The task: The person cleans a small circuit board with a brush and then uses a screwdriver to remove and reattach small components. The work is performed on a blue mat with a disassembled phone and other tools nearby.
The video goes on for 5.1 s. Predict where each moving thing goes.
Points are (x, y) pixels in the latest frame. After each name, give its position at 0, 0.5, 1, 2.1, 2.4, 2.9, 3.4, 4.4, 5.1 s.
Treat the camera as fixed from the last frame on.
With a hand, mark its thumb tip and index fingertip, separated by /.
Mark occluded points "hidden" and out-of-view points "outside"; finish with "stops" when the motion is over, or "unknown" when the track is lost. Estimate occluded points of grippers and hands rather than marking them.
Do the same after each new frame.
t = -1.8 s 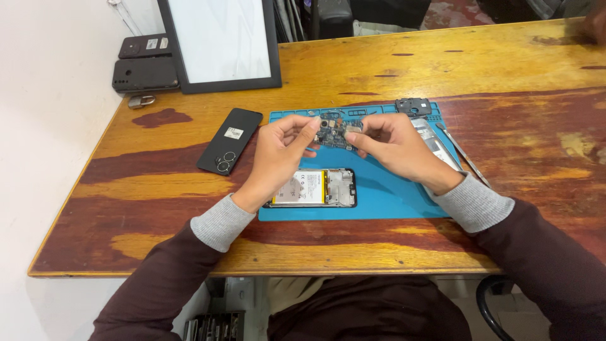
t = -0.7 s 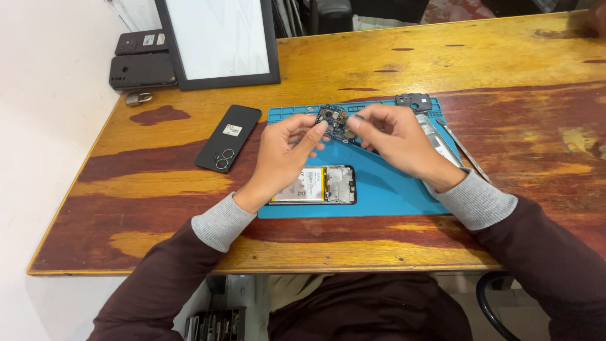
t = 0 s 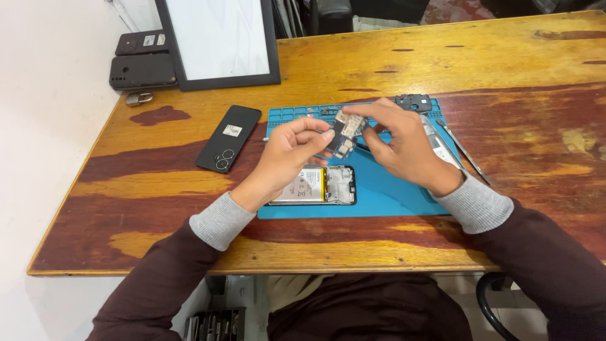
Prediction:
small blue circuit board: (346, 133) (338, 124) (328, 128) (334, 130) (338, 138) (343, 163) (360, 140) (313, 116) (306, 105)
black cleaning brush: (363, 147) (363, 147) (363, 147) (363, 147) (363, 147) (363, 147) (363, 147) (367, 108) (346, 126)
left hand: (328, 135)/(333, 131) (326, 136)/(326, 131) (330, 138)/(330, 125) (329, 135)/(331, 127) (331, 138)/(333, 136) (329, 171)/(334, 168) (337, 177)/(331, 146) (306, 121)/(309, 121) (301, 115)/(304, 117)
right hand: (367, 131)/(347, 109) (344, 159)/(347, 95) (347, 162)/(350, 97) (352, 167)/(344, 97) (340, 170)/(333, 108) (348, 190)/(330, 133) (354, 163)/(350, 107) (377, 112)/(378, 111) (354, 130)/(359, 130)

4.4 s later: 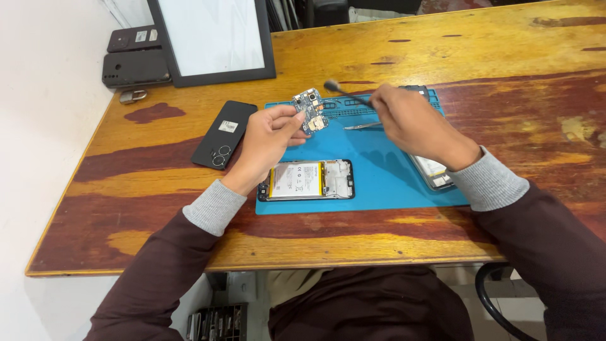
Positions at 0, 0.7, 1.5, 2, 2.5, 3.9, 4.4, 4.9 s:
small blue circuit board: (310, 111) (302, 100) (305, 100) (310, 101) (300, 102) (325, 138) (316, 130) (315, 126)
black cleaning brush: (363, 100) (341, 119) (345, 104) (339, 114) (334, 125) (350, 118) (354, 116) (356, 116)
left hand: (302, 116)/(306, 116) (297, 110)/(300, 112) (298, 110)/(300, 114) (303, 112)/(304, 113) (270, 90)/(301, 103) (325, 163)/(300, 113) (318, 152)/(287, 108) (319, 148)/(286, 110)
right hand: (374, 104)/(375, 103) (351, 124)/(356, 123) (357, 110)/(362, 115) (349, 120)/(356, 123) (343, 132)/(351, 134) (358, 121)/(381, 133) (362, 119)/(389, 136) (365, 121)/(394, 137)

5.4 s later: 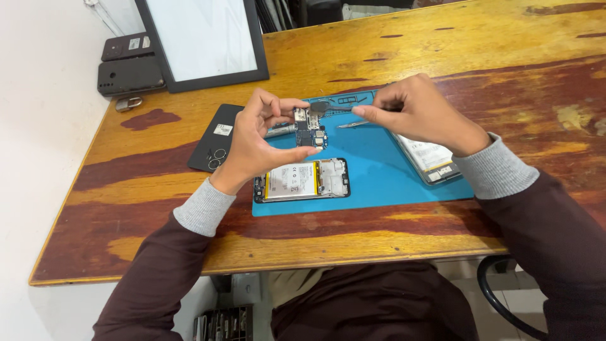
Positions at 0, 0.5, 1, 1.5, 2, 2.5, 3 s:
small blue circuit board: (310, 129) (309, 125) (311, 118) (350, 117) (352, 131) stops
black cleaning brush: (349, 110) (351, 131) (347, 104) (357, 92) (357, 110) stops
left hand: (313, 150)/(279, 114) (313, 147)/(278, 117) (291, 102)/(317, 115) (320, 162)/(311, 146) (312, 208)/(320, 178) (319, 212)/(323, 184) (325, 210)/(320, 185)
right hand: (360, 114)/(382, 128) (362, 135)/(395, 140) (348, 136)/(348, 118) (366, 111)/(376, 117) (368, 122)/(380, 126) stops

